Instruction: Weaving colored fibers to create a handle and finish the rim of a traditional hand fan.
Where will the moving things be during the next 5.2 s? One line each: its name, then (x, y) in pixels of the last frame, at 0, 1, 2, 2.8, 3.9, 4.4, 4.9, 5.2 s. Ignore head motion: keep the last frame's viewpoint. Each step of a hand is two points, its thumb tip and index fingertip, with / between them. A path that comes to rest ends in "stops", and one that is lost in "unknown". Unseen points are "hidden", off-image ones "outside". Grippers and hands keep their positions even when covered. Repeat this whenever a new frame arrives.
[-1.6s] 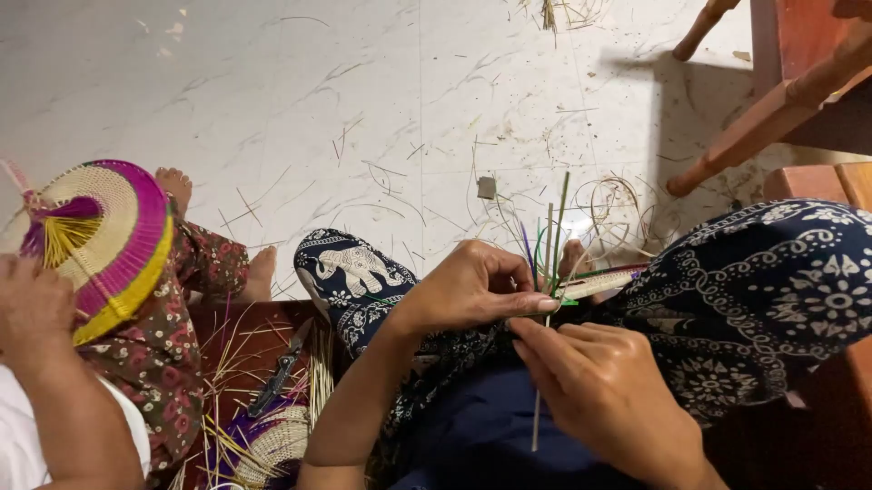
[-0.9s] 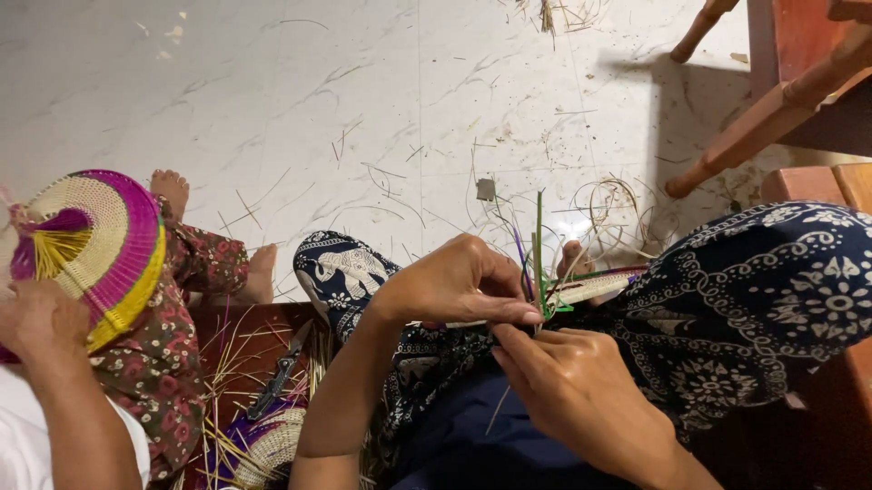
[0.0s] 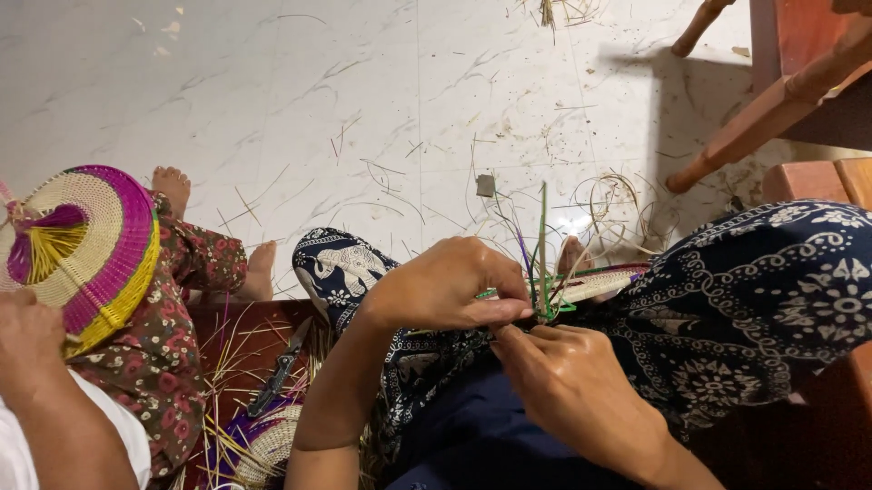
round woven hand fan with red and green rim and loose handle fibers: (565, 293) (571, 287) (588, 289) stops
left hand: (531, 314)/(523, 314) (554, 301)/(553, 303) (570, 313)/(565, 309) (572, 316)/(573, 306) (572, 318)/(579, 304) (567, 315)/(571, 305) (566, 316)/(565, 315) (566, 318)/(566, 311)
right hand: (508, 343)/(510, 357) (573, 312)/(571, 306) (609, 298)/(613, 295) (581, 302)/(585, 289) (585, 296)/(593, 287) (586, 300)/(585, 293) (580, 305)/(584, 308) (583, 308)/(588, 308)

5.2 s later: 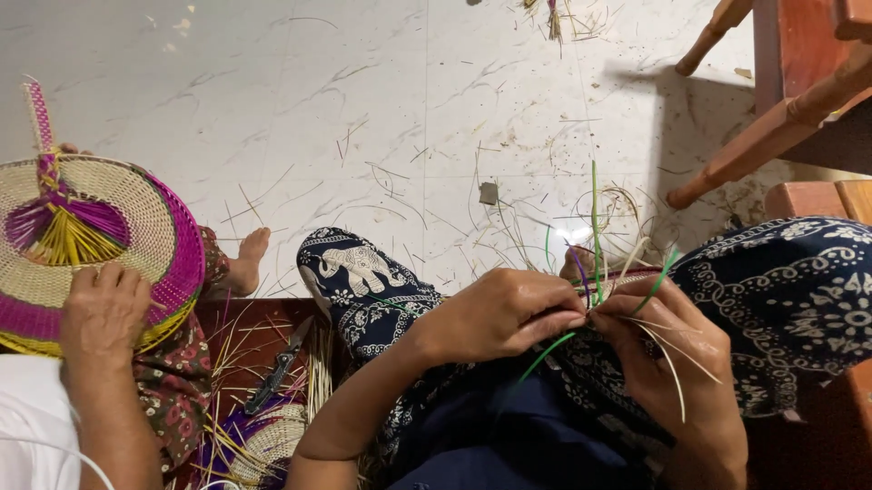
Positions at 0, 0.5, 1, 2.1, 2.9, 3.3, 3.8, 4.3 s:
left hand: (580, 323)/(579, 316) (574, 331)/(574, 323) (554, 329)/(564, 324) (568, 331)/(568, 327) (570, 330)/(562, 333) (577, 326)/(566, 330) (584, 319)/(568, 327) (585, 319)/(568, 326)
right hand: (597, 314)/(601, 314) (589, 319)/(590, 317) (587, 320)/(586, 318) (589, 321)/(588, 321) (584, 320)/(587, 322) (582, 334)/(585, 322) (618, 333)/(629, 309) (593, 332)/(601, 325)

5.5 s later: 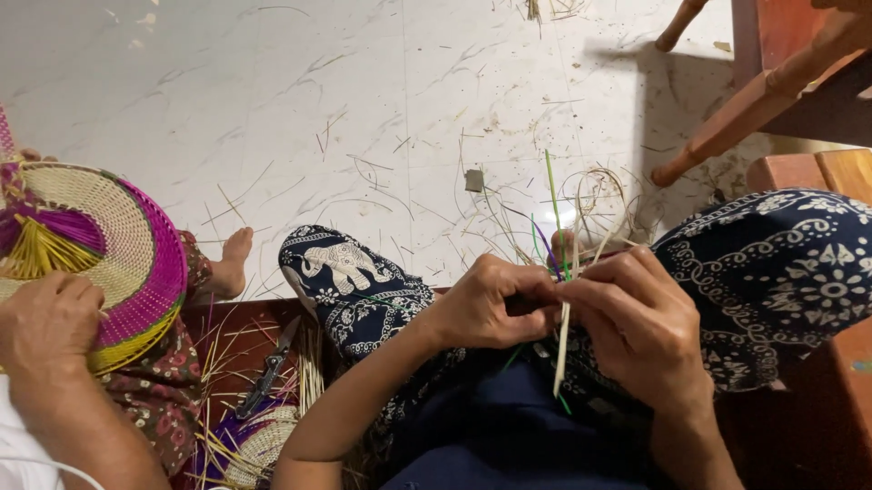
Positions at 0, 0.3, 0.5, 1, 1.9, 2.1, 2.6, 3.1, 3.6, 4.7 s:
left hand: (554, 313)/(552, 320) (566, 316)/(559, 322) (564, 311)/(551, 325) (562, 308)/(547, 324) (554, 312)/(553, 318) (565, 321)/(551, 324) (557, 312)/(540, 323) (548, 302)/(528, 316) (550, 306)/(525, 319) (566, 321)/(539, 331)
right hand: (568, 285)/(561, 285) (574, 288)/(576, 282) (582, 286)/(586, 274) (563, 298)/(569, 273) (570, 293)/(559, 293) (563, 277)/(558, 269) (558, 295)/(556, 279) (562, 341)/(561, 342) (591, 322)/(571, 313) (576, 323)/(589, 336)

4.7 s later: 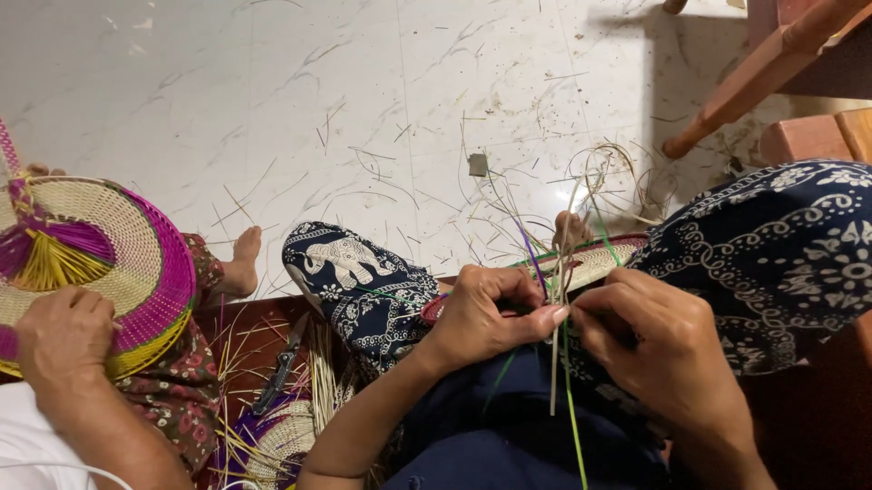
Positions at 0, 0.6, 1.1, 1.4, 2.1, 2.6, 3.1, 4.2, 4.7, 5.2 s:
round woven hand fan with red and green rim and loose handle fibers: (565, 272) (566, 273) (562, 273) (557, 273) (557, 273) (554, 273) (550, 272) (552, 275) (552, 274) (539, 276)
left hand: (563, 312)/(536, 323) (565, 345)/(530, 349) (545, 326)/(544, 330) (544, 327)/(554, 327) (556, 325)/(544, 329) (554, 326)/(543, 332) (558, 314)/(547, 326) (561, 322)/(546, 334) (563, 306)/(547, 321) (555, 312)/(534, 323)
right hand: (573, 314)/(587, 328) (518, 391)/(506, 353) (632, 330)/(620, 306) (563, 332)/(560, 325) (580, 289)/(582, 294) (562, 298)/(563, 286) (569, 364)/(567, 358) (579, 297)/(573, 292) (584, 350)/(557, 337) (568, 268)/(564, 252)

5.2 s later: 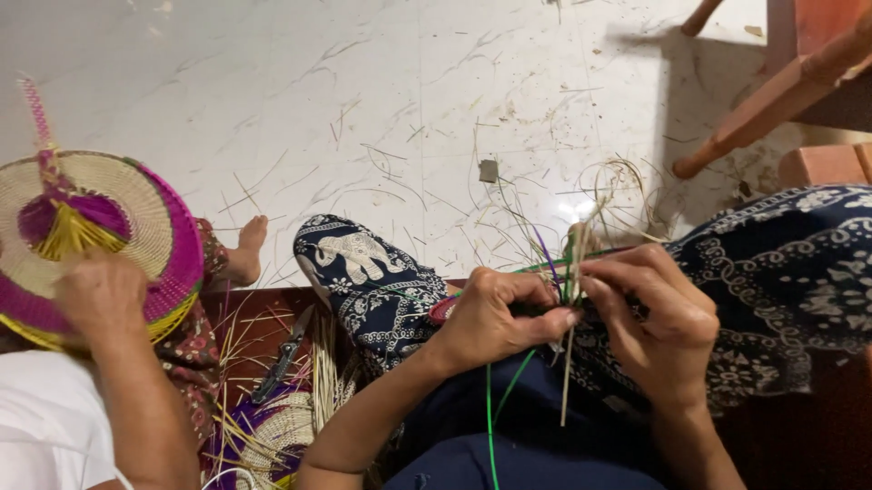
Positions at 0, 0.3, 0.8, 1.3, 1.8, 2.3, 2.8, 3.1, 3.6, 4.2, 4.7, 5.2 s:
round woven hand fan with red and green rim and loose handle fibers: (564, 282) (568, 278) (565, 278) (560, 277) (560, 275) (555, 233) (578, 213) (559, 224) (551, 226) (547, 231) stops
left hand: (577, 318)/(555, 328) (569, 299)/(551, 312) (562, 299)/(540, 315) (555, 300)/(538, 313) (554, 302)/(540, 315) (554, 303)/(535, 320) (543, 312)/(528, 315) (539, 310)/(524, 324) (535, 313)/(518, 334) (538, 313)/(521, 332) stops
right hand: (595, 276)/(592, 259) (586, 306)/(581, 282) (552, 304)/(557, 298) (548, 298)/(551, 299) (551, 295)/(545, 293) (548, 292)/(537, 271) (559, 286)/(538, 266) (536, 295)/(529, 274) (529, 304)/(526, 283) stops

